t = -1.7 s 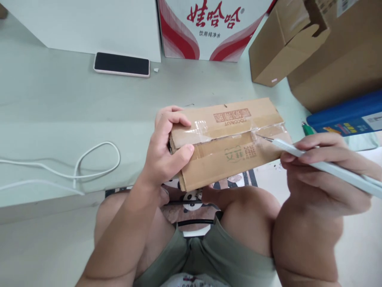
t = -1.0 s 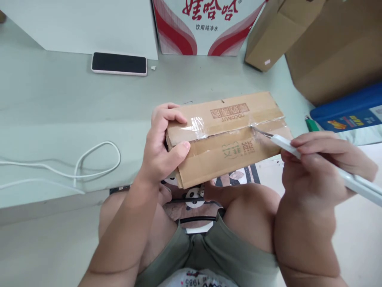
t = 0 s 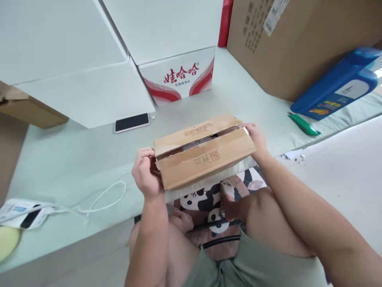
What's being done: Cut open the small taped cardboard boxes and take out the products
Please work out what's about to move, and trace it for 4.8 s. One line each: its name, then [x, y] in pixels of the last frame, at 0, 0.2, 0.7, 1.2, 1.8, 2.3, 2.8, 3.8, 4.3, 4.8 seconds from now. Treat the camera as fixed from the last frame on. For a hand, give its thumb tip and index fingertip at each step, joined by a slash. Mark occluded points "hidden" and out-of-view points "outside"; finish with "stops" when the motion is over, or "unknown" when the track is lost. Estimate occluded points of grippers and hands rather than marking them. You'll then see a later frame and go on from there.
cardboard box with green print: [204, 151] [204, 152] [211, 169] [209, 167] [177, 184] [195, 139] [216, 178] stops
white Super Meal box: hidden [198, 142] [198, 142] [198, 142] [194, 164] [192, 106] [117, 148] outside outside [250, 95]
left hand: [146, 153]/[156, 160] [161, 155]/[157, 155] [173, 185]/[187, 173] [145, 185]/[160, 177] [138, 240]/[159, 178] [186, 172]/[159, 137] [95, 253]/[147, 156] [201, 109]/[171, 67] [136, 82]/[145, 78] [153, 146]/[159, 150]
right hand: [237, 130]/[238, 131] [248, 133]/[246, 133] unknown

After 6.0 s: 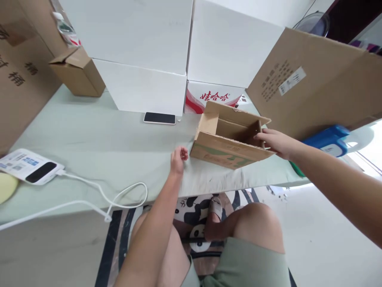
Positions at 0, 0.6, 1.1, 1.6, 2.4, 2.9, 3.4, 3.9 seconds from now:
cardboard box with green print: hidden [252, 138] [270, 120] [253, 101] stops
plain brown cardboard box: [79, 72] [79, 72] [79, 72] [79, 72] [79, 72] [79, 72] [75, 104] [187, 135]
left hand: [180, 145]/[185, 152] [180, 144]/[185, 150] [182, 142]/[186, 148] [180, 140]/[184, 146] [150, 142]/[161, 149] [124, 147]/[135, 152] [110, 150]/[123, 156] [120, 150]/[130, 160]

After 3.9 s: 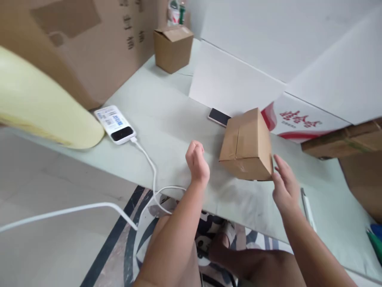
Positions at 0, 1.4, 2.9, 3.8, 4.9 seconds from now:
white utility knife: [308, 210] hidden outside outside outside
plain brown cardboard box: [247, 146] [289, 191] [298, 201] [313, 213] [314, 213]
left hand: [200, 141]/[202, 155] [307, 246]/[299, 251] [300, 203]/[285, 176] [302, 218]/[291, 187] [304, 220]/[294, 188]
right hand: [273, 173]/[273, 158] [343, 223]/[348, 211] [381, 231]/outside [357, 258]/[369, 255] [352, 252]/[356, 248]

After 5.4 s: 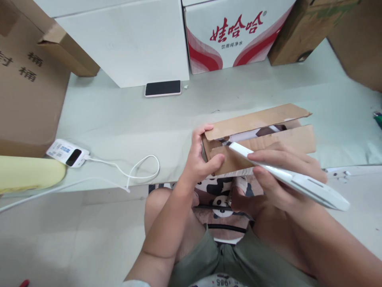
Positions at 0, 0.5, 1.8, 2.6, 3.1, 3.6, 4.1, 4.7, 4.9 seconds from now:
white utility knife: [288, 175] hidden [308, 144] [305, 142] [302, 143] [295, 142] stops
plain brown cardboard box: [258, 140] [256, 145] [256, 146] [258, 144] [249, 145] [254, 148] [253, 146] [250, 146] [249, 146]
left hand: [224, 157]/[213, 128] [218, 162]/[213, 140] [230, 147]/[220, 151] [226, 148]/[230, 143] [223, 168]/[228, 170] [227, 174]/[233, 166] [232, 178]/[226, 190] [235, 171]/[230, 185] [239, 170]/[232, 185]

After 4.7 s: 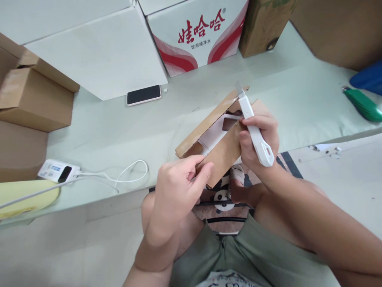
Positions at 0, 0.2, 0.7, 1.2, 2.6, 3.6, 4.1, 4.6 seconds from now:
white utility knife: [255, 128] [256, 128] [252, 125] [301, 107] [256, 107] hidden hidden hidden
plain brown cardboard box: [216, 138] [216, 138] [215, 139] [222, 136] [209, 149] [204, 149] [200, 145] [190, 134]
white Super Meal box: [216, 132] [216, 132] [216, 132] [216, 132] [216, 132] [198, 149] [239, 121] [361, 36]
left hand: [206, 163]/[204, 177] [208, 161]/[206, 176] [202, 156]/[190, 186] [195, 158]/[189, 134] [132, 158]/[164, 164] [125, 161]/[154, 175] [104, 155]/[139, 166] [86, 153]/[123, 166]
right hand: [240, 133]/[240, 124] [240, 133]/[239, 123] [238, 132]/[238, 124] [277, 118]/[281, 109] [277, 154]/[255, 143] [213, 164]/[196, 134] unknown

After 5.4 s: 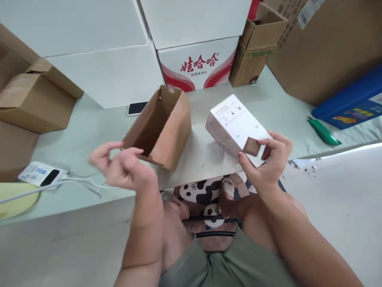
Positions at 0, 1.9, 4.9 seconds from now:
white Super Meal box: [240, 132] [290, 124] hidden
left hand: [122, 160]/[144, 160] [240, 169]/[233, 149] [219, 176]/[218, 181]
right hand: [240, 152]/[257, 144] [319, 153]/[304, 130] unknown

